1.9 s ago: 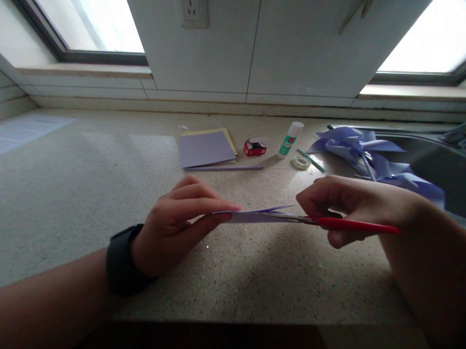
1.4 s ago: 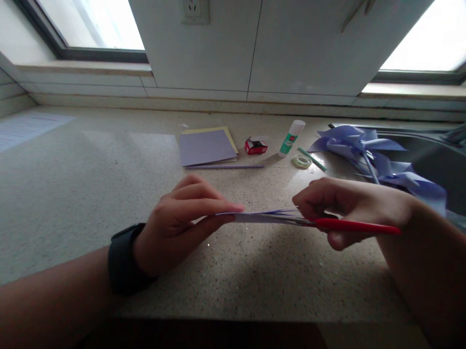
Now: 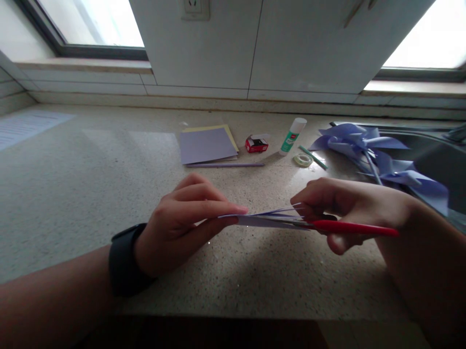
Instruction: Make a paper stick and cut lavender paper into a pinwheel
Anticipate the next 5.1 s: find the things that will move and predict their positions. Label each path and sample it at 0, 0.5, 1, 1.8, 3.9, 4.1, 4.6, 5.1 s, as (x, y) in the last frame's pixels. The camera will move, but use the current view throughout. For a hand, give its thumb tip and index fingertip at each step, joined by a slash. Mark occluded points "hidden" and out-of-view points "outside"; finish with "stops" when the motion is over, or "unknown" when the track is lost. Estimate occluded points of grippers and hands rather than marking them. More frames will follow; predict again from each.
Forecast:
red-handled scissors: (319, 226) (321, 228) (324, 230) (325, 238) (323, 242) (323, 241) (321, 238) (319, 237)
left hand: (232, 216)/(253, 211) (236, 225)/(258, 204) (235, 222)/(260, 204) (236, 228)/(263, 216) (235, 231)/(242, 233) (235, 232)/(236, 231) (236, 227)/(235, 226) (236, 227)/(239, 227)
right hand: (337, 260)/(326, 233) (333, 264)/(331, 233) (331, 264)/(333, 234) (321, 269)/(336, 237) (309, 263)/(341, 241) (311, 266)/(341, 241) (321, 269)/(336, 242) (320, 269)/(331, 243)

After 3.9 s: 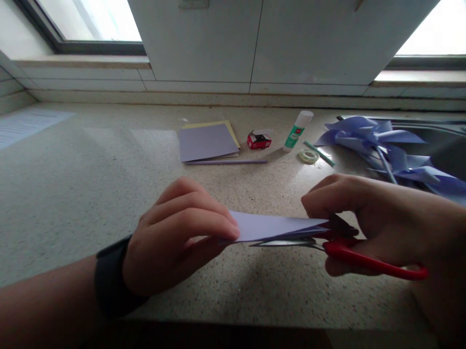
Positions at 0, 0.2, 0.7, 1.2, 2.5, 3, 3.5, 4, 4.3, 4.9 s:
folded lavender paper square: (265, 227) (263, 225) (260, 222) (260, 220) (260, 218) (258, 214) (231, 200) (226, 196) (228, 186) (228, 177)
red-handled scissors: (333, 248) (333, 248) (330, 244) (329, 244) (326, 238) (333, 223) (295, 185) (293, 186) (299, 184) (313, 179)
left hand: (234, 235)/(242, 239) (234, 237)/(235, 236) (236, 231)/(235, 230) (236, 231)/(238, 231) (239, 230)/(239, 229) (229, 213)/(231, 209) (217, 181)/(219, 169) (217, 175)/(219, 169) (218, 172)/(219, 163) (240, 203)/(236, 171)
right hand: (317, 271)/(352, 247) (319, 276)/(353, 246) (332, 280)/(348, 247) (331, 281)/(342, 248) (330, 280)/(347, 238) (346, 259)/(356, 224) (298, 190)/(303, 187) (298, 187)/(300, 186) (253, 186)/(250, 189) (227, 170)/(238, 184)

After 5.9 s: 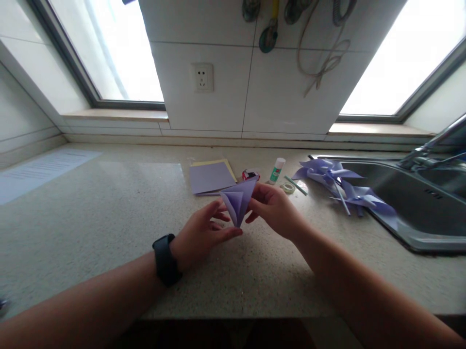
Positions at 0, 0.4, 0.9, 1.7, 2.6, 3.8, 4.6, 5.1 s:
folded lavender paper square: (239, 201) (238, 198) (236, 194) (230, 204) (231, 199) (240, 207) (241, 204) (244, 209)
left hand: (241, 229)/(235, 213) (234, 215)/(240, 216) (223, 202)/(227, 207) (223, 202)/(218, 207) (218, 196)/(211, 208) (231, 215)/(229, 212) (220, 203)/(216, 208) (220, 199)/(210, 202)
right hand: (239, 202)/(242, 200) (243, 199)/(245, 194) (249, 193)/(252, 191) (246, 209)/(240, 203) (252, 196)/(249, 194) (246, 209)/(243, 209) (255, 198)/(253, 205) (258, 196)/(254, 202)

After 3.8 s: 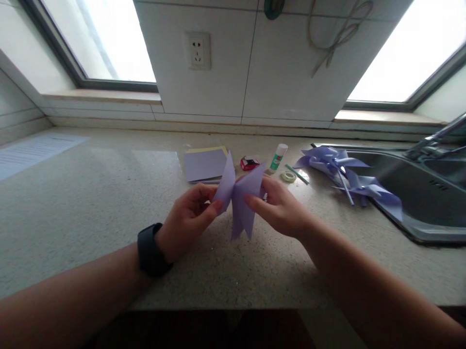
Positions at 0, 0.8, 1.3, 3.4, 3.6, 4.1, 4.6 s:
folded lavender paper square: (237, 194) (239, 191) (242, 197) (244, 214) (245, 214) (243, 227) (244, 234)
left hand: (227, 203)/(224, 199) (215, 190)/(211, 195) (215, 186)/(205, 189) (222, 196)/(223, 193) (226, 207)/(223, 193) (220, 221)/(231, 211) (225, 238)/(234, 227)
right hand: (244, 197)/(240, 196) (254, 185)/(252, 192) (257, 183)/(253, 189) (256, 198)/(254, 201) (256, 197)/(255, 202) (264, 207)/(260, 194) (272, 286)/(258, 255)

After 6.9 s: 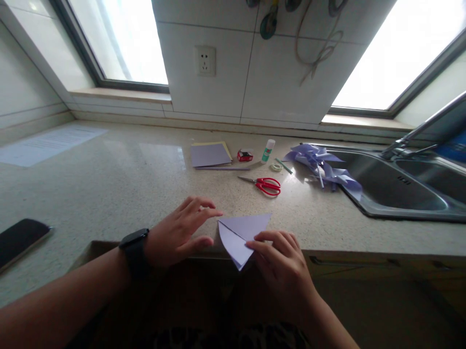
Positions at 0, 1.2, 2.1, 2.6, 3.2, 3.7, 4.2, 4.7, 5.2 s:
folded lavender paper square: (242, 236) (239, 203) (233, 209) (221, 202) (220, 203) (221, 196) (221, 189) stops
red-handled scissors: (262, 184) (262, 184) (262, 184) (262, 184) (263, 184) (262, 176) (261, 190) (254, 194) (253, 194)
left hand: (215, 243)/(222, 216) (239, 207)/(235, 225) (235, 212)/(240, 215) (238, 198)/(239, 203) (235, 200)/(233, 208) (230, 192)/(228, 195) (227, 187)/(227, 186) stops
right hand: (258, 248)/(248, 244) (253, 217)/(252, 213) (247, 216)/(249, 220) (238, 200)/(241, 207) (267, 185)/(265, 184) (261, 182)/(261, 180) (252, 198)/(262, 195) (246, 203)/(260, 199) (246, 201)/(259, 199)

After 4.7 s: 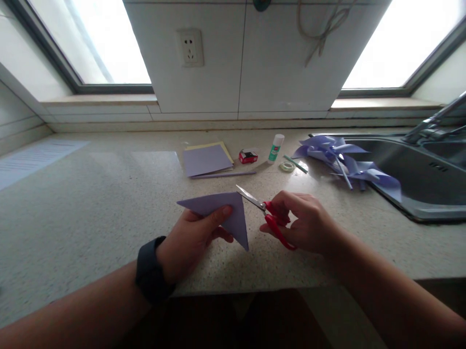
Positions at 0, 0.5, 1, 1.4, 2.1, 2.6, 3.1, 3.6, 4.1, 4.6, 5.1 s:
folded lavender paper square: (224, 211) (224, 214) (224, 213) (224, 213) (225, 215) (224, 207) (226, 206) (216, 197) (223, 202) (231, 200) (231, 187)
red-handled scissors: (269, 213) (267, 213) (267, 212) (266, 211) (272, 190) (275, 191) (273, 189) (285, 189) stops
left hand: (231, 207)/(231, 205) (233, 209)/(233, 205) (233, 208)/(233, 202) (233, 209)/(231, 204) (231, 207)/(232, 211) (218, 196)/(236, 201) (218, 196)/(236, 197) (223, 197)/(237, 195) (225, 197)/(234, 187) (230, 199)/(235, 195) (226, 195)/(229, 198)
right hand: (259, 226)/(277, 217) (258, 222)/(276, 218) (256, 224)/(274, 219) (256, 223)/(276, 219) (268, 196)/(279, 194) (276, 195)/(280, 191) (281, 193)/(283, 197) (225, 218)/(226, 205) (225, 215)/(236, 201) (242, 199)/(245, 195) (250, 175)/(256, 177)

